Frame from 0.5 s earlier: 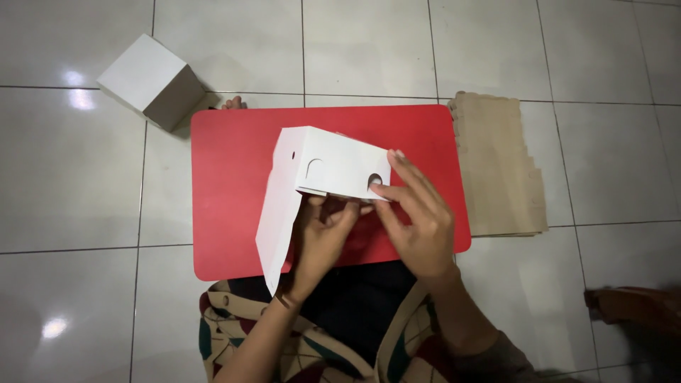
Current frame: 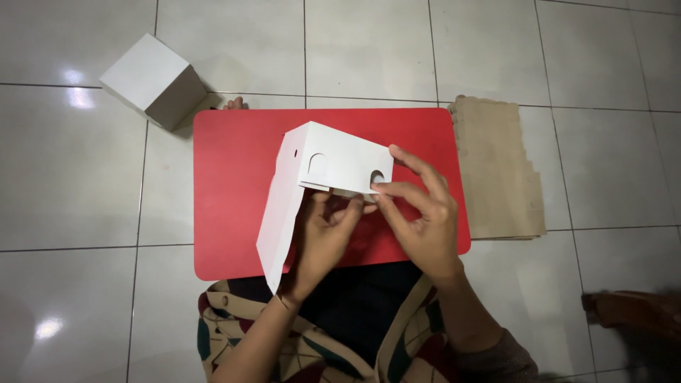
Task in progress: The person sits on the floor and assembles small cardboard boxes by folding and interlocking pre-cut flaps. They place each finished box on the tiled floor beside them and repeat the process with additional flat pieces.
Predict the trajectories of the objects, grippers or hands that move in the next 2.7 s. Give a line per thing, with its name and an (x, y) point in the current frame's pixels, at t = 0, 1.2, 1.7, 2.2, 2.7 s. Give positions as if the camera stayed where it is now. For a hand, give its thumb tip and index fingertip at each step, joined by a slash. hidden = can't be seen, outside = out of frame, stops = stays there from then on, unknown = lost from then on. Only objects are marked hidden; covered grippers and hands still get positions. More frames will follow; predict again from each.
partly folded white cardboard box: (319, 179) (326, 179) (330, 194) (338, 178) (334, 176)
left hand: (366, 200)/(348, 182) (348, 178)/(343, 156) (370, 205)/(338, 169) (356, 191)/(342, 180) (375, 209)/(357, 186)
right hand: (377, 193)/(375, 188) (373, 215)/(429, 159) (385, 236)/(424, 174) (410, 198)/(407, 189) (403, 198)/(410, 197)

